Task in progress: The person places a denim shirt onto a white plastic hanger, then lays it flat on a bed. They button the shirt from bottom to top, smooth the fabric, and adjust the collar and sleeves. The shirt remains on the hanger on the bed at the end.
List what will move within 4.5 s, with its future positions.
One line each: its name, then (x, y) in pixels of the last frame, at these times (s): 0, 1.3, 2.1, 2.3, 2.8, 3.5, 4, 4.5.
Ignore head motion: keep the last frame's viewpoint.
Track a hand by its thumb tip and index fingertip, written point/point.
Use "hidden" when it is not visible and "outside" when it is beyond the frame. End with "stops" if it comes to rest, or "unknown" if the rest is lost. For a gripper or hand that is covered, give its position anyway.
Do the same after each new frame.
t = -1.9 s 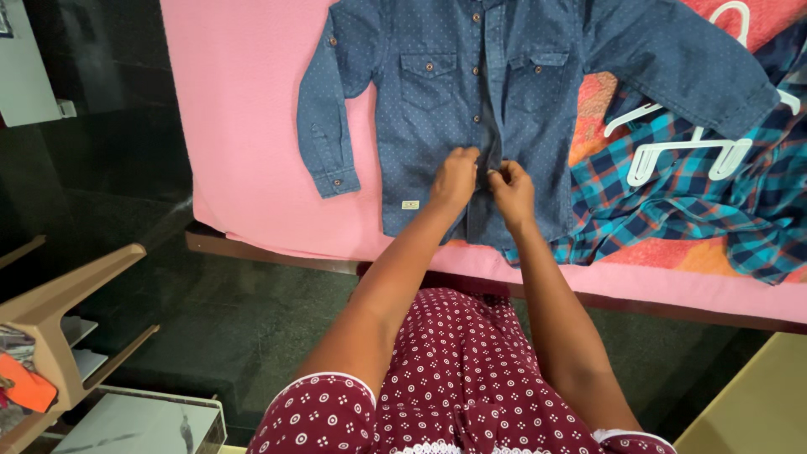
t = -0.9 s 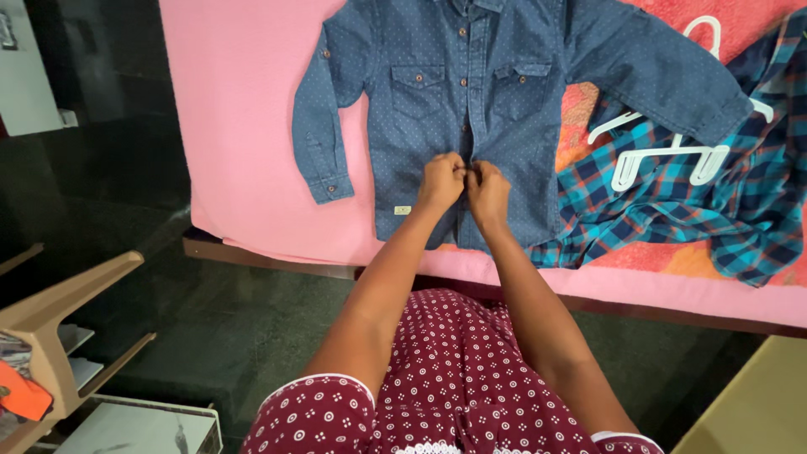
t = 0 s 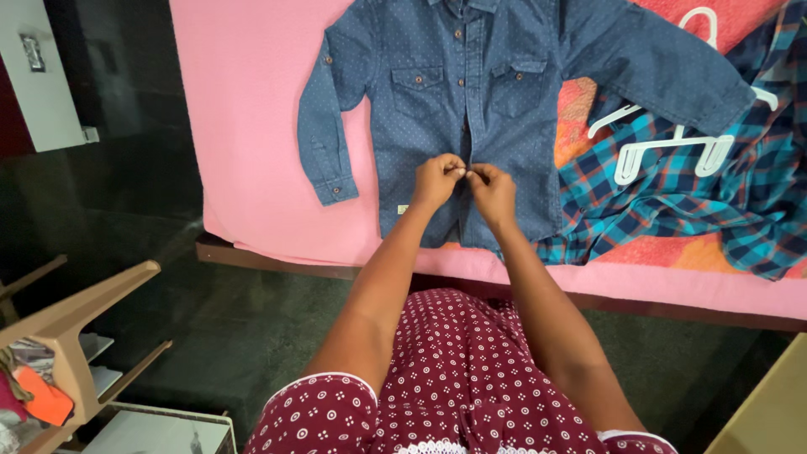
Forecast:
left hand: (462, 171)/(460, 166) (461, 164)/(455, 157) (454, 141)/(460, 126) (458, 142)/(458, 127) (466, 136)/(464, 135) (464, 137)/(464, 137) (465, 141)/(462, 138) (459, 149)/(457, 148)
right hand: (471, 174)/(471, 169) (470, 169)/(471, 171) (477, 141)/(486, 130) (479, 137)/(482, 132) (471, 138)/(470, 137) (469, 145)/(472, 137) (471, 141)/(479, 144) (467, 150)/(471, 147)

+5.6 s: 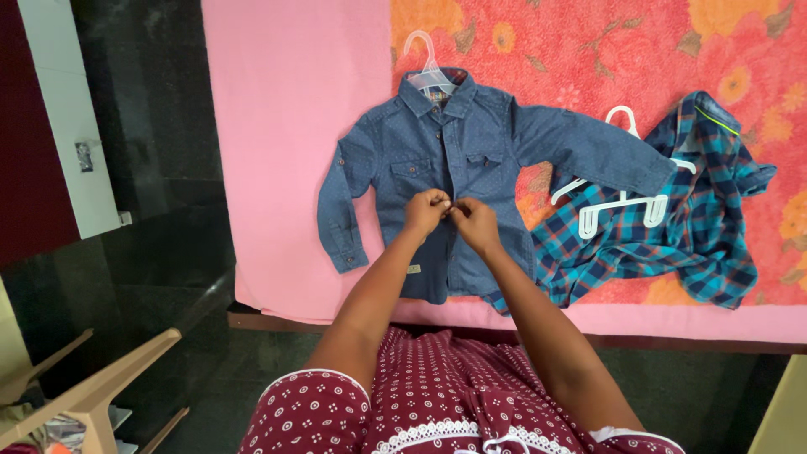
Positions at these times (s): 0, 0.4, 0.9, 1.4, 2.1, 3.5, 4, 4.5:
left hand: (449, 202)/(450, 200) (447, 201)/(448, 195) (449, 195)/(445, 190) (450, 195)/(447, 187) (433, 170)/(429, 149) (438, 161)/(434, 158) stops
right hand: (454, 209)/(455, 205) (454, 206)/(454, 208) (452, 202)/(458, 204) (454, 202)/(454, 205) (437, 174)/(445, 158) (452, 164)/(456, 163) (445, 167)/(445, 166) (447, 165)/(444, 162)

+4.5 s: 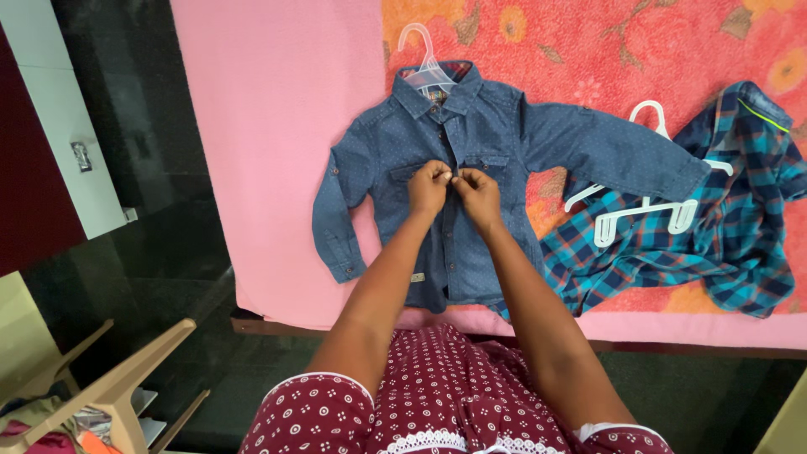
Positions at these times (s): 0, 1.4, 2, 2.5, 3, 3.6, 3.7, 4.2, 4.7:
left hand: (450, 173)/(446, 170) (442, 170)/(441, 163) (435, 155)/(435, 144) (441, 156)/(436, 149) (441, 146)/(439, 142) (440, 147)/(439, 143) (442, 149)/(439, 148) (443, 155)/(442, 154) (436, 150)/(438, 144)
right hand: (456, 179)/(453, 175) (462, 158)/(466, 158) (445, 152)/(452, 142) (451, 148)/(456, 141) (451, 152)/(455, 148) (453, 153)/(458, 153) (452, 154)/(458, 151) (450, 157)/(453, 150) (444, 154)/(446, 156)

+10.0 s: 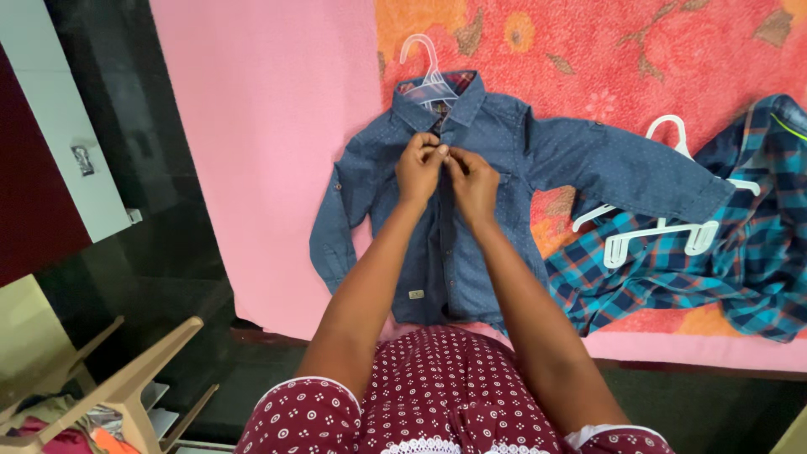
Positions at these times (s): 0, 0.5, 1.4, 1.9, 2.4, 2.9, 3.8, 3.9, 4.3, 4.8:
blue dotted denim shirt: (445, 204) (444, 205) (447, 205) (452, 218) (482, 292) (503, 354) outside outside outside outside
translucent white plastic hanger: (432, 83) (432, 83) (432, 83) (451, 102) (511, 182) (574, 244) hidden hidden hidden hidden
left hand: (444, 147)/(437, 142) (426, 130)/(434, 109) (407, 93)/(391, 80) (416, 146)/(398, 128) (460, 219)/(459, 200) (493, 288)/(499, 268) outside unknown
right hand: (449, 156)/(450, 150) (437, 121)/(449, 107) (514, 97)/(519, 84) (486, 144)/(496, 120) (542, 232)/(545, 170) (579, 288)/(586, 272) unknown

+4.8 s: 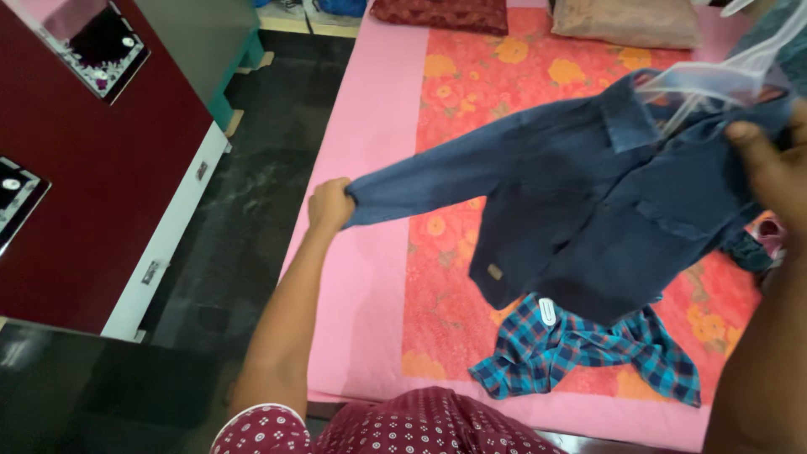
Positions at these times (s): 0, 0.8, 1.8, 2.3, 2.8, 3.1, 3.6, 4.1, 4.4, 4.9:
blue dotted denim shirt: (593, 202) (523, 203) (449, 175) (481, 201) (465, 225) (503, 246) (482, 289) (436, 278) (426, 283) (425, 273)
translucent white plastic hanger: (731, 73) (524, 97) (448, 67) (514, 86) (525, 137) (459, 203) (503, 245) (429, 209) (420, 209) (420, 209)
left hand: (349, 194)/(353, 189) (486, 153)/(471, 89) (435, 90)/(417, 75) (500, 111)/(482, 82) (497, 151)/(479, 144) (406, 250)/(421, 192) (385, 264)/(380, 266) (394, 231)/(394, 229) (447, 272)/(445, 265) (451, 271)/(448, 265)
right hand: (736, 123)/(738, 126) (556, 134)/(592, 126) (634, 233)/(631, 221) (546, 204)/(563, 188) (566, 187)/(600, 159) (557, 197)/(560, 191) (566, 271)/(577, 272) (483, 233)/(491, 220) (455, 265)/(455, 253) (457, 262)/(457, 257)

